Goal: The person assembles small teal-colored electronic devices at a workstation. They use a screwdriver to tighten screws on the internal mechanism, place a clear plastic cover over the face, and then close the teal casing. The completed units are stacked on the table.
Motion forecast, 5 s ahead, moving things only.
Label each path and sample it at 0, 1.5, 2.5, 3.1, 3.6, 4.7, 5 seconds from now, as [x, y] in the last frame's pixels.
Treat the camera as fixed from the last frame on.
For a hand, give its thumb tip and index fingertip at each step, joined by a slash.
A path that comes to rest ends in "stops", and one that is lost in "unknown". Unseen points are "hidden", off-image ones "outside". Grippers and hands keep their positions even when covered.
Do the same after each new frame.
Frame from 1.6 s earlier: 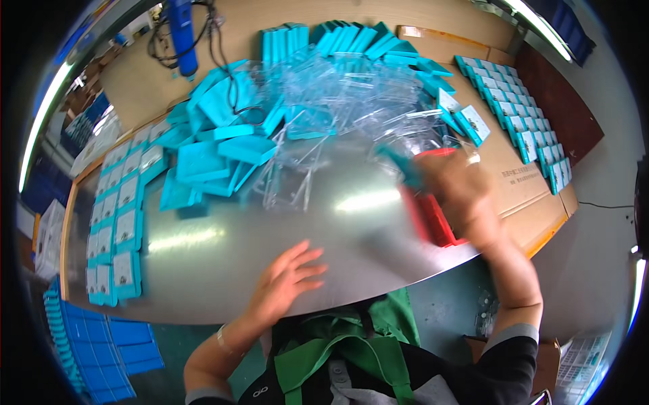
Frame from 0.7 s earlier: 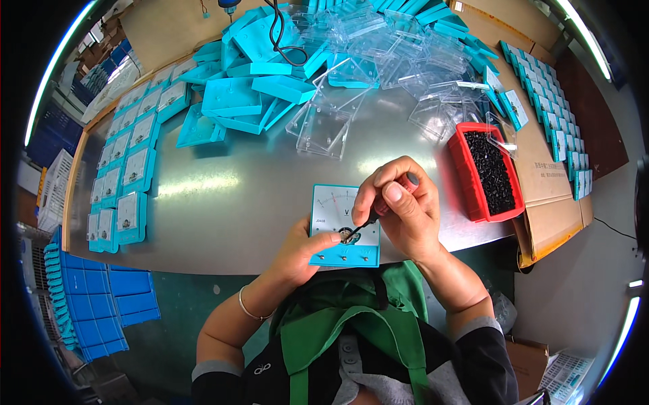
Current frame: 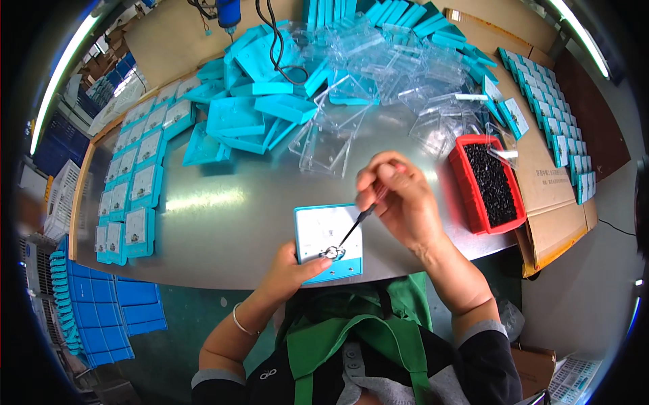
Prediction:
teal voltmeter panel with white dial: [329, 241] [329, 175] [328, 180] [325, 179] [328, 178] stops
red-handled screwdriver: [369, 209] hidden hidden [392, 206] [392, 209] [394, 219] [399, 222]
left hand: [326, 260]/[327, 240] [333, 184]/[331, 170] [335, 187]/[336, 177] [335, 186]/[335, 175] [337, 189]/[336, 175] [341, 187]/[341, 178] [341, 188]/[341, 178]
right hand: [384, 163]/[371, 165] [470, 196]/[475, 191] [372, 234]/[375, 228] [366, 195]/[366, 186] [379, 199]/[372, 197] [381, 210]/[374, 209] [382, 213]/[375, 211]

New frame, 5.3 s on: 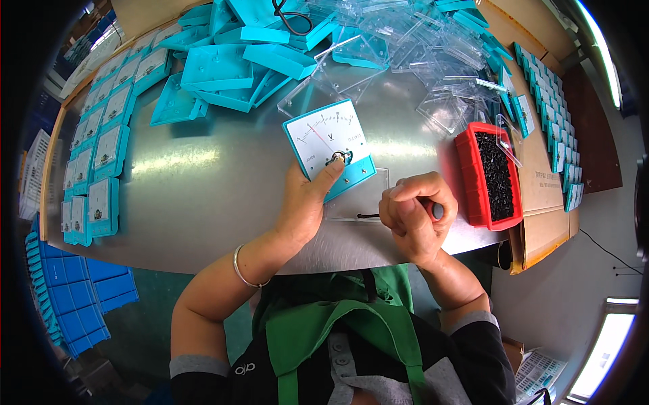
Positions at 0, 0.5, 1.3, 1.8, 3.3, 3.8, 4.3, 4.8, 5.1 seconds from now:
teal voltmeter panel with white dial: [330, 148] [328, 149] [322, 183] [331, 197] [327, 182] [284, 174] [305, 191] [307, 216] [300, 216]
red-handled screwdriver: [416, 212] [405, 212] [394, 200] [388, 193] [390, 200] [304, 79] [394, 137] [401, 195] [391, 207]
clear plastic cover: [357, 196] [357, 196] [375, 193] [336, 179] [328, 171] [267, 169] [284, 186] [287, 212] [282, 211]
teal back casing: [280, 60] [280, 60] [280, 60] [280, 60] [280, 60] [276, 59] [380, 186] [364, 182] [341, 191]
left hand: [341, 161]/[340, 148] [339, 163]/[337, 150] [318, 204]/[320, 174] [279, 176]/[321, 174] [320, 208]/[303, 153] [283, 174]/[272, 121] [289, 183]/[295, 133] [303, 224]/[296, 150] [303, 221]/[288, 148]
right hand: [398, 199]/[392, 196] [380, 199]/[377, 190] [373, 226]/[371, 181] [360, 223]/[354, 170] [356, 213]/[371, 210] [292, 76]/[299, 57] [378, 153]/[374, 129] [374, 220]/[372, 165] [358, 221]/[337, 170]

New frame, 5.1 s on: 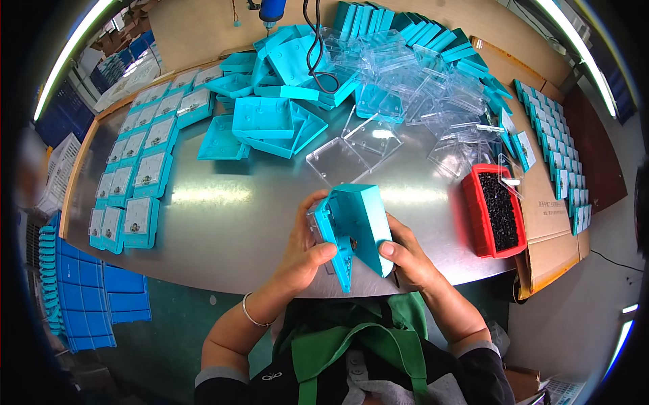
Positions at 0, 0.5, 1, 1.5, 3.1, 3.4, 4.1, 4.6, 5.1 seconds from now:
teal voltmeter panel with white dial: [333, 243] [352, 250] [344, 230] [182, 141] [191, 127] stops
teal voltmeter panel with white dial: [524, 150] [524, 150] [524, 150] [524, 150] [524, 150] [526, 139] [353, 215] [359, 244] [317, 231]
red-handled screwdriver: [406, 240] [390, 257] [378, 243] [365, 228] hidden hidden [411, 222] [401, 228] [403, 186]
clear plastic cover: [319, 238] [342, 246] [341, 234] [179, 136] [190, 124] stops
teal back casing: [365, 227] [367, 240] [352, 210] [192, 148] [194, 140] stops
left hand: [335, 247]/[322, 191] [364, 293]/[344, 207] [366, 261]/[345, 208] [181, 172]/[171, 142] [334, 240]/[344, 225] [350, 262]/[360, 252] [342, 224]/[353, 213] [354, 254]/[361, 240] [320, 250]/[319, 229]
right hand: [378, 249]/[361, 210] [367, 295]/[364, 227] [358, 249]/[371, 209] [336, 212]/[325, 203] [531, 152]/[532, 151] [518, 155]/[524, 152] [403, 231]/[402, 216] [423, 219]/[411, 199] [384, 170]/[379, 168]

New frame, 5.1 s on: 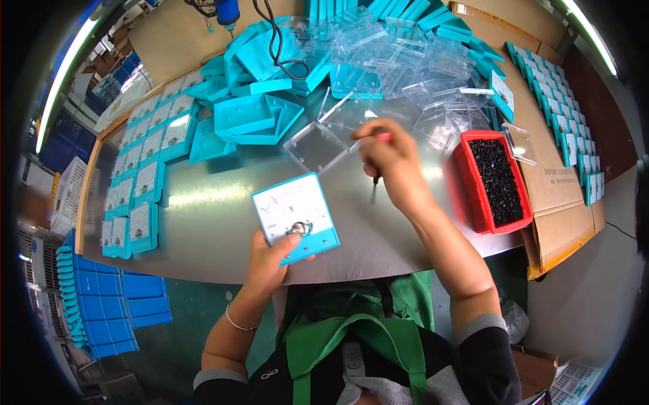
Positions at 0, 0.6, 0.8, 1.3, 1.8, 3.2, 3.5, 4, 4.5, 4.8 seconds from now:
teal voltmeter panel with white dial: [296, 218] [259, 181] [278, 188] [337, 188] [312, 173] [321, 176] stops
red-handled screwdriver: [379, 162] [419, 218] [401, 235] hidden hidden [394, 200] [389, 194] [386, 192] [389, 196] [390, 199]
clear plastic cover: [315, 148] [370, 177] [354, 209] stops
left hand: [298, 236]/[300, 215] [259, 196]/[262, 179] [276, 202]/[278, 185] [338, 201]/[336, 181] [309, 186]/[309, 167] [324, 183]/[325, 170] stops
right hand: [356, 148]/[352, 146] [393, 205]/[389, 210] [379, 238]/[379, 234] [472, 194]/[475, 187] [489, 188]/[488, 182] [370, 190]/[370, 173] [374, 178]/[370, 168] [376, 180]/[373, 172] [378, 188]/[376, 184] [378, 193]/[375, 188]

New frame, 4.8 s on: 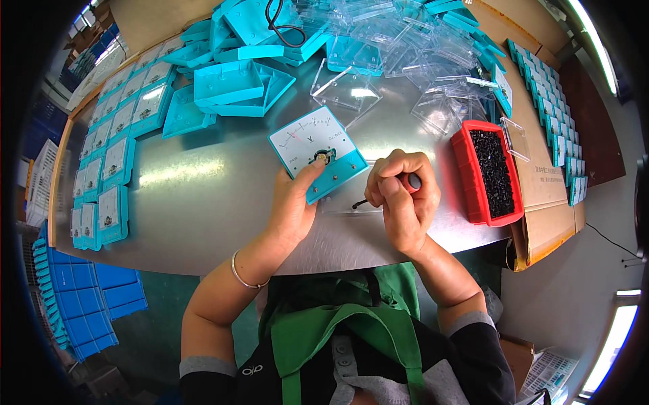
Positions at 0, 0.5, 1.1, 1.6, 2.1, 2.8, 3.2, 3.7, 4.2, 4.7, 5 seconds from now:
teal voltmeter panel with white dial: [318, 154] [319, 154] [318, 154] [312, 153] [309, 184] [338, 201] [338, 200] [345, 212] [322, 187] [330, 201] [336, 205]
red-handled screwdriver: [400, 186] [398, 192] [391, 192] [388, 192] [403, 192] [381, 198] [376, 215] [396, 234] [378, 218] [362, 256] [366, 249]
clear plastic cover: [350, 193] [350, 193] [350, 193] [350, 193] [379, 178] [340, 184] [340, 190] [347, 203] [322, 177] [331, 191] [338, 195]
small black screw: [355, 207] [354, 209] [352, 207] [352, 210] [374, 195] hidden hidden hidden hidden hidden hidden
left hand: [321, 162]/[319, 148] [321, 162]/[321, 148] [322, 162]/[322, 148] [319, 159]/[319, 150] [305, 201]/[307, 176] [290, 184]/[331, 186] [320, 207]/[336, 192] [330, 231]/[338, 202] [304, 213]/[315, 181] [306, 221]/[322, 191] [313, 222]/[331, 193]
right hand: [387, 179]/[384, 173] [382, 190]/[380, 185] [373, 189]/[377, 183] [370, 181]/[380, 177] [383, 211]/[387, 166] [354, 227]/[350, 177] [354, 230]/[353, 175] [387, 206]/[370, 221] [364, 191]/[351, 204] [338, 215]/[334, 216] [343, 216]/[342, 220]

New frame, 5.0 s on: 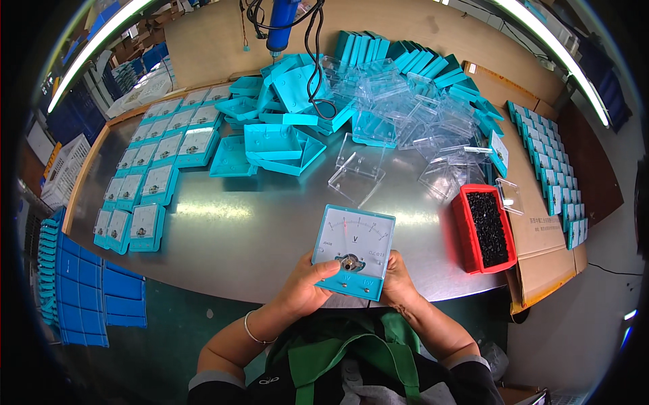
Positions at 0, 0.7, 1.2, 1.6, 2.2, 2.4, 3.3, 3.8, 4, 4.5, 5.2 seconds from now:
teal voltmeter panel with white dial: [353, 252] [353, 256] [343, 243] [275, 211] [304, 227] [309, 228] [328, 245] [335, 254] [340, 262] [340, 261] [216, 228]
red-handled screwdriver: [374, 290] [380, 277] [385, 267] [300, 166] [400, 226] [388, 253] [390, 254] [383, 297] [386, 300] [372, 270] [348, 243]
clear plastic cover: [355, 244] [355, 248] [345, 234] hidden hidden hidden [308, 238] [321, 251] [325, 254] [330, 259] [215, 223]
teal back casing: [273, 142] [273, 142] [273, 142] [263, 144] [387, 182] [407, 208] [369, 239] [369, 249] [370, 254] [354, 254] [229, 233]
left hand: [335, 261]/[349, 242] [334, 263]/[350, 247] [328, 256]/[332, 231] [267, 206]/[271, 179] [293, 220]/[295, 192] [297, 222]/[302, 191] [326, 252]/[319, 202] [342, 257]/[329, 208] [349, 265]/[333, 214] [360, 292]/[332, 217] [231, 254]/[217, 223]
right hand: [357, 263]/[356, 266] [355, 263]/[351, 261] [368, 257]/[360, 255] [283, 174]/[293, 178] [377, 205]/[373, 206] [373, 239]/[366, 229] [370, 249]/[364, 209] [385, 254]/[366, 225] [385, 261]/[367, 231] [353, 295]/[356, 232] [326, 249]/[324, 230]

